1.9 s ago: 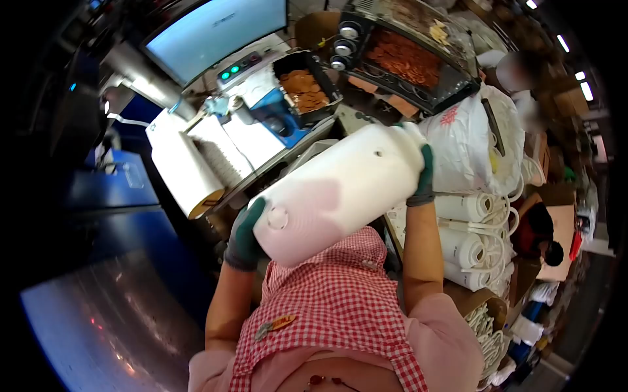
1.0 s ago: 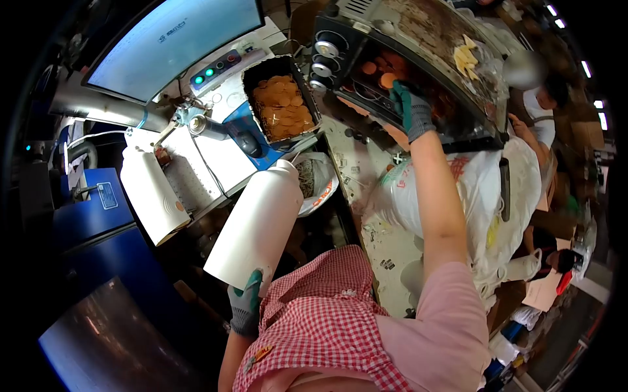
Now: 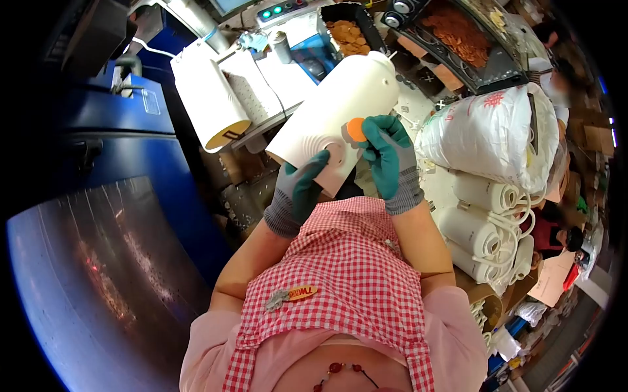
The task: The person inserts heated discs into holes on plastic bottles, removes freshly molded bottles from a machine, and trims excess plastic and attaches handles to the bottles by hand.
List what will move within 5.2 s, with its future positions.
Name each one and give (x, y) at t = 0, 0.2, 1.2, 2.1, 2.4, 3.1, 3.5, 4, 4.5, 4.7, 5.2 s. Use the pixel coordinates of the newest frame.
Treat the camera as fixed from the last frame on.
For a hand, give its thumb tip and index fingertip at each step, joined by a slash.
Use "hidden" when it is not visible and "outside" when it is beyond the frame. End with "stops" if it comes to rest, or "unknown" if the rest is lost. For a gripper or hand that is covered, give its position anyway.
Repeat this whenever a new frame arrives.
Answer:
white plastic bottle: (336, 120) (319, 121) (333, 114) (353, 172) (347, 184) (409, 185) (433, 178) (437, 167) (407, 155) (404, 161) (394, 173)
orange disc: (357, 129) (340, 140) (351, 159) (350, 192) (345, 206) (369, 205) (401, 209) (401, 189) (370, 179) (374, 189) (362, 211)
yellow-handled knife: (527, 155) (527, 155) (527, 155) (527, 155) (527, 155) (527, 155) (534, 155) (542, 154) (522, 165) (508, 173) (417, 214)
left hand: (323, 157)/(326, 143) (325, 170)/(322, 151) (349, 183)/(339, 152) (337, 198)/(341, 187) (332, 212)/(335, 202) (369, 208)/(368, 189) (401, 215)/(396, 191) (402, 191)/(399, 173) (366, 179)/(363, 162) (370, 192)/(367, 180) (360, 219)/(349, 199)
right hand: (368, 126)/(368, 122) (348, 145)/(350, 128) (361, 161)/(361, 148) (357, 198)/(356, 184) (351, 211)/(356, 197) (512, 153)/(511, 148) (526, 157)/(533, 146) (542, 146)/(543, 151) (551, 145)/(556, 144) (511, 174)/(509, 153) (419, 227)/(419, 200)

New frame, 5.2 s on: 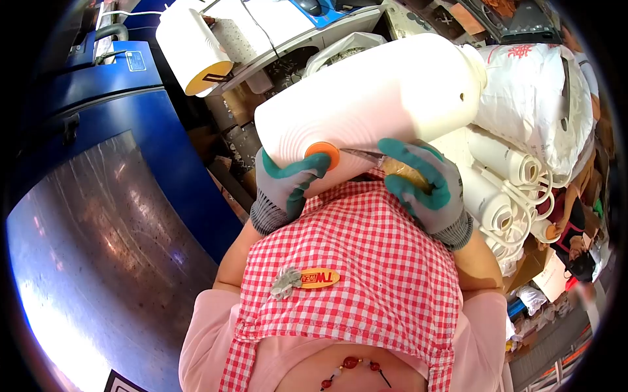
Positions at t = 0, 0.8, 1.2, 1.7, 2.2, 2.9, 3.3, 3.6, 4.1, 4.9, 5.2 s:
white plastic bottle: (368, 110) (374, 112) (376, 118) (358, 115) (383, 115) (347, 142) (355, 136) (296, 84) (294, 56) (174, 34) (181, 43)
white plastic bottle: (193, 49) (193, 49) (193, 49) (193, 49) (193, 49) (193, 49) (193, 49) (193, 49) (193, 49) (217, 145) (241, 158)
orange disc: (322, 156) (328, 158) (332, 165) (318, 153) (300, 171) (277, 179) (279, 187) (310, 161) hidden hidden hidden
yellow-handled knife: (394, 167) (400, 173) (400, 183) (553, 132) (561, 127) stops
left hand: (317, 166)/(308, 141) (322, 171)/(311, 139) (331, 177)/(321, 149) (314, 157)/(311, 149) (293, 167)/(290, 134) (283, 191)/(277, 159) (273, 186)/(276, 158) (249, 152)/(254, 123) (204, 136)/(194, 124) (236, 188)/(232, 180) (253, 202)/(255, 198)
right hand: (395, 183)/(393, 148) (399, 191)/(399, 155) (404, 198)/(398, 165) (543, 130)/(551, 110) (535, 75)/(516, 46) (494, 72)/(477, 46) (481, 75)/(469, 47) (414, 51)/(436, 19) (356, 93)/(352, 82) (210, 45)/(211, 31) (221, 52)/(213, 31)

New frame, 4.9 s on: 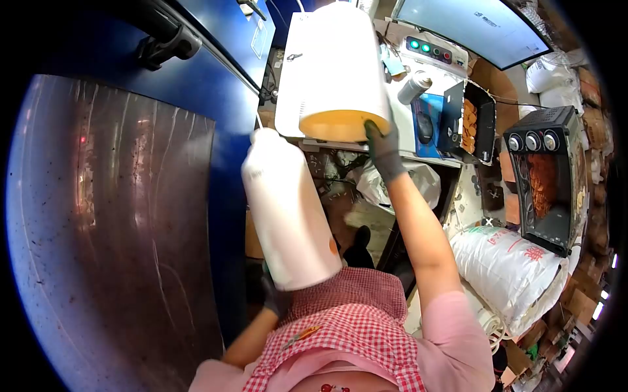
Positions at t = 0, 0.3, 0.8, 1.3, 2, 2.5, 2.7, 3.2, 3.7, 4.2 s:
white plastic bottle: (342, 71) (322, 74) (322, 77) (322, 79) (326, 90) stops
white plastic bottle: (289, 211) (296, 232) (302, 226) (304, 228) (385, 244) (418, 214) (446, 229) (467, 269) (465, 296) (479, 253)
left hand: (287, 265)/(282, 252) (288, 281)/(287, 275) (290, 274)/(288, 270) (290, 275)/(291, 274) (341, 269)/(341, 252) (349, 254)/(344, 237) (359, 238)/(365, 244) (413, 246)/(415, 249) (391, 224)/(392, 227) (472, 273)/(491, 240)
right hand: (368, 122)/(376, 108) (349, 122)/(361, 97) (352, 133)/(360, 107) (354, 133)/(361, 105) (417, 228)/(400, 221) (458, 239)/(449, 209) (469, 275)/(478, 245) (524, 303)/(522, 275) (484, 328)/(506, 309) (482, 270)/(503, 260)

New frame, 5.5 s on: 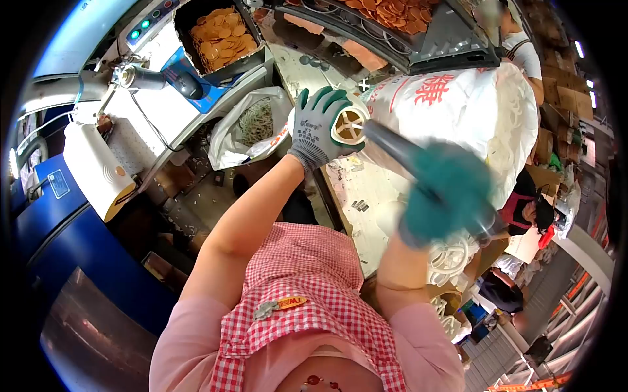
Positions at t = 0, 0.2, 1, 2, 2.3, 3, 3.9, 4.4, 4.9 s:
white plastic bottle: (332, 124) (330, 124) (353, 128) (322, 269) (289, 294) (313, 331) (333, 357) (310, 362) (359, 374)
dark metal pipe: (432, 176) (410, 145) (516, 100) (503, 132) stops
left hand: (360, 142)/(350, 102) (360, 138)/(350, 99) (358, 143)/(357, 102) (341, 258)/(350, 232) (299, 289)/(298, 273) (317, 316)/(324, 307) (354, 336)/(368, 323) unknown
right hand: (443, 160)/(433, 171) (450, 141)/(435, 146) (511, 104)/(524, 98) (344, 244)/(355, 229) (307, 287)/(312, 274) (313, 325)/(321, 318) (346, 350)/(358, 349) (315, 375)/(314, 382) (344, 380)/(364, 376)

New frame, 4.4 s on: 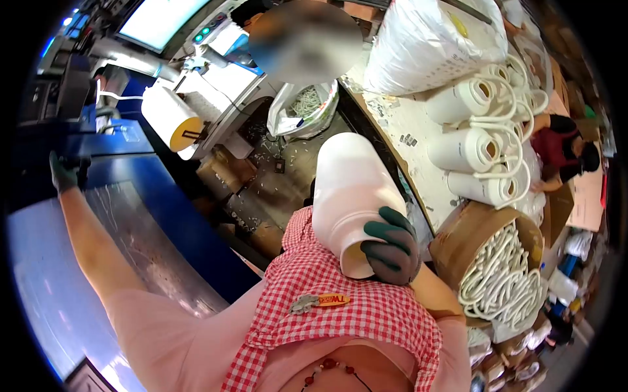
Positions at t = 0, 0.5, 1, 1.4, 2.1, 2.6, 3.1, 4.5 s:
white plastic bottle: (357, 204) (390, 219) (454, 296) (465, 302) (447, 263) (414, 224) (437, 228) (375, 196)
white curved plastic handle: hidden hidden hidden (520, 293) (541, 195) (477, 91) (506, 104) (468, 99)
left hand: (57, 149)/(65, 148) (257, 125)/(248, 115) (491, 257)/(494, 254) (515, 275)/(520, 269) (510, 193)/(502, 205) (437, 114)/(430, 136) (452, 167)/(460, 144) (410, 207)/(392, 202)
right hand: (371, 253)/(368, 249) (417, 260)/(446, 241) (472, 324)/(487, 322) (485, 330)/(499, 329) (488, 306)/(507, 295) (452, 265)/(486, 246) (454, 285)/(484, 266) (455, 166)/(443, 138)

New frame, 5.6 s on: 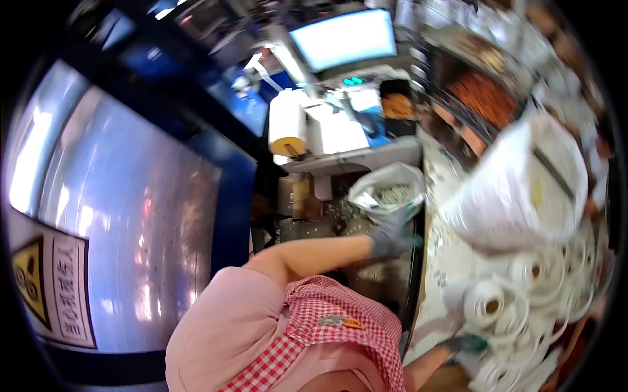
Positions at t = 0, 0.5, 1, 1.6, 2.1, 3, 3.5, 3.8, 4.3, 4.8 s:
white plastic bottle: hidden hidden hidden (90, 254) (83, 244) (298, 70) (351, 117) (327, 118) (378, 123) (372, 161)
blue sliding machine door with window: (118, 206) (112, 179) (92, 278) outside outside (133, 211) (162, 175) stops
left hand: (418, 237)/(413, 198) (165, 92)/(166, 94) (118, 200)/(126, 203) (133, 284)/(140, 285) (134, 275)/(142, 276) (167, 91)/(170, 93) (185, 70)/(177, 74) (266, 100)/(284, 102) (321, 106)/(337, 112) (336, 140)/(345, 147)
right hand: (465, 339)/(470, 339) (369, 201)/(372, 198) (207, 177)/(211, 183) (92, 223)/(93, 221) (93, 214)/(95, 213) (333, 41)/(348, 30) (375, 73)/(385, 75) (397, 83)/(405, 74) (444, 100)/(444, 95) (458, 92)/(461, 90)

